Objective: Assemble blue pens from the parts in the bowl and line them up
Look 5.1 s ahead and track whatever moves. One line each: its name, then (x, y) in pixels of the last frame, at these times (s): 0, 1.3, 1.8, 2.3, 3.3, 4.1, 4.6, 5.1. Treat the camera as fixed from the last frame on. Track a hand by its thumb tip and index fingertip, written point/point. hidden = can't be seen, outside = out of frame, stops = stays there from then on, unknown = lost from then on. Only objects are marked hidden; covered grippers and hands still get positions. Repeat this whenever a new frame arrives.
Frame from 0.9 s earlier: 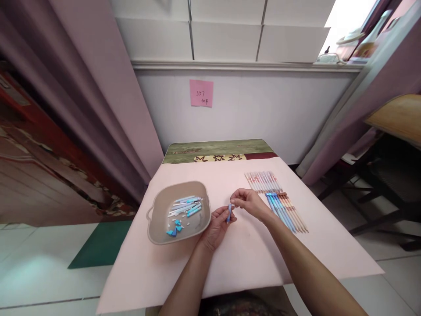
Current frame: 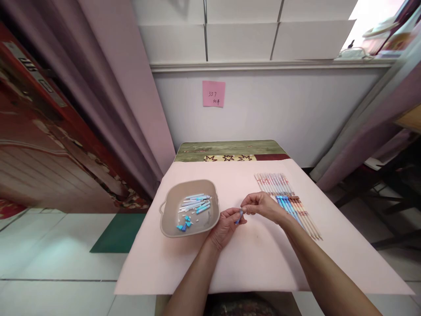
pale blue pen lower barrel: hidden hidden hidden (202, 177) hidden hidden (209, 181) (256, 205)
white pen refill: hidden hidden hidden hidden hidden hidden (196, 181) (245, 208)
right hand: (243, 210)/(243, 210) (197, 200)/(195, 201) (195, 206)/(192, 201) (203, 184)/(202, 182) (196, 206)/(196, 205) (195, 209)/(194, 206) (201, 187)/(200, 190) (246, 208)/(247, 212)

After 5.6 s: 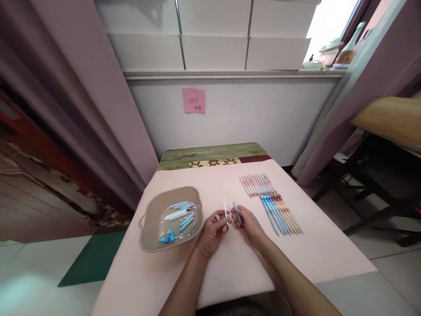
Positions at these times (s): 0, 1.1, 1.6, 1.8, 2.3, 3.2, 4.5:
blue pen barrel: (218, 220) (217, 222) (217, 223) (217, 223) (221, 221) (228, 225) (228, 227)
pale blue pen lower barrel: (237, 213) (238, 240) (237, 238) (236, 236) (238, 230) (248, 205) (240, 205)
white pen refill: (226, 212) (223, 213) (223, 215) (223, 215) (227, 216) (235, 210) hidden
left hand: (227, 218)/(228, 213) (225, 216)/(224, 217) (224, 217)/(224, 217) (226, 217)/(225, 218) (230, 222)/(233, 218) (230, 220)/(231, 219) (231, 222)/(233, 222)
right hand: (237, 207)/(232, 212) (237, 245)/(239, 238) (236, 243)/(236, 241) (236, 240)/(236, 238) (240, 232)/(239, 230) (251, 205)/(249, 202) (241, 199)/(239, 202)

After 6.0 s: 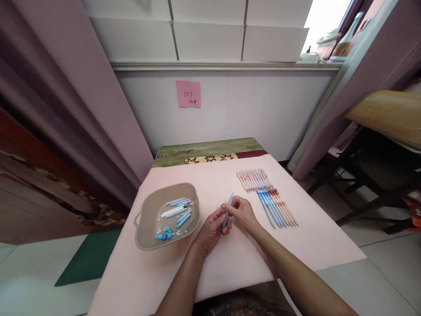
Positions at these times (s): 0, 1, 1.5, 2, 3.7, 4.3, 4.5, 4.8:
blue pen barrel: (226, 219) (224, 222) (223, 223) (225, 221) (221, 210) stops
pale blue pen lower barrel: (231, 200) (228, 202) (229, 201) (231, 199) (230, 229) hidden hidden hidden
right hand: (223, 205)/(232, 210) (229, 202)/(224, 203) unknown

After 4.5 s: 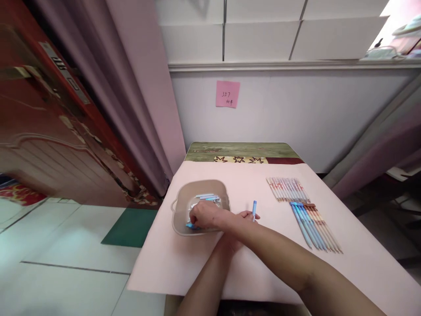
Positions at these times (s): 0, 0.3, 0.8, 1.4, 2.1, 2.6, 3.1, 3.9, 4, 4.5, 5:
blue pen barrel: (254, 210) (253, 210) (253, 204) (254, 215) (255, 215) (257, 218) (248, 210) (293, 211) (293, 212) (291, 210) (291, 208)
blue pen topper: hidden hidden (223, 202) (263, 197) (261, 199) (259, 203) (246, 197) (292, 202) (292, 201) (289, 200) hidden
left hand: (254, 215)/(257, 218) (254, 215)/(257, 217) (252, 212)/(253, 214) (256, 219)/(257, 219) (257, 221)/(258, 221) (259, 224)/(260, 222) (254, 217)/(256, 210) (257, 219)/(257, 212) (256, 219)/(257, 211) (257, 219)/(257, 212) (261, 222)/(261, 217)
right hand: (196, 225)/(194, 223) (192, 225)/(191, 221) (224, 203)/(221, 198) (266, 197)/(259, 195) (264, 199)/(258, 196) (260, 203)/(257, 203) (257, 224)/(258, 224) (301, 230)/(302, 233) (301, 228)/(301, 231) (300, 225)/(302, 229) (296, 220)/(301, 228)

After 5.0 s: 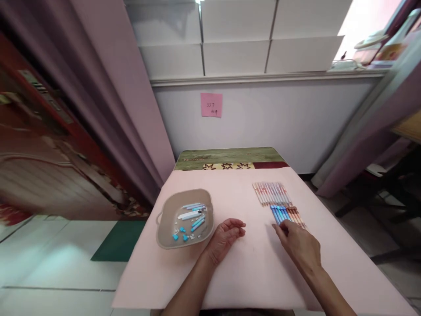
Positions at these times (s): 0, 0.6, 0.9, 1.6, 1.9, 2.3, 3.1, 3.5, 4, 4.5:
beige plastic bowl: (185, 219) (185, 218) (189, 213) (192, 208) stops
turquoise pen barrel: hidden hidden (199, 212) (199, 212) (200, 213) (153, 214) (171, 223) (175, 209) (168, 207) (170, 215)
left hand: (242, 230)/(243, 225) (187, 257)/(193, 241) (190, 240)/(199, 236) (193, 214)/(196, 213) (201, 221)/(201, 218) (166, 227)/(167, 221) (183, 236)/(183, 233) (188, 219)/(193, 214) (184, 214)/(182, 212) (186, 223)/(184, 221)
right hand: (277, 226)/(282, 233) (258, 217)/(264, 225) (246, 212)/(253, 220) (250, 216)/(259, 225) (248, 219)/(256, 227) (231, 208)/(233, 211) (203, 199)/(202, 202) (194, 207)/(193, 212) (195, 211)/(195, 211) (201, 205)/(200, 204)

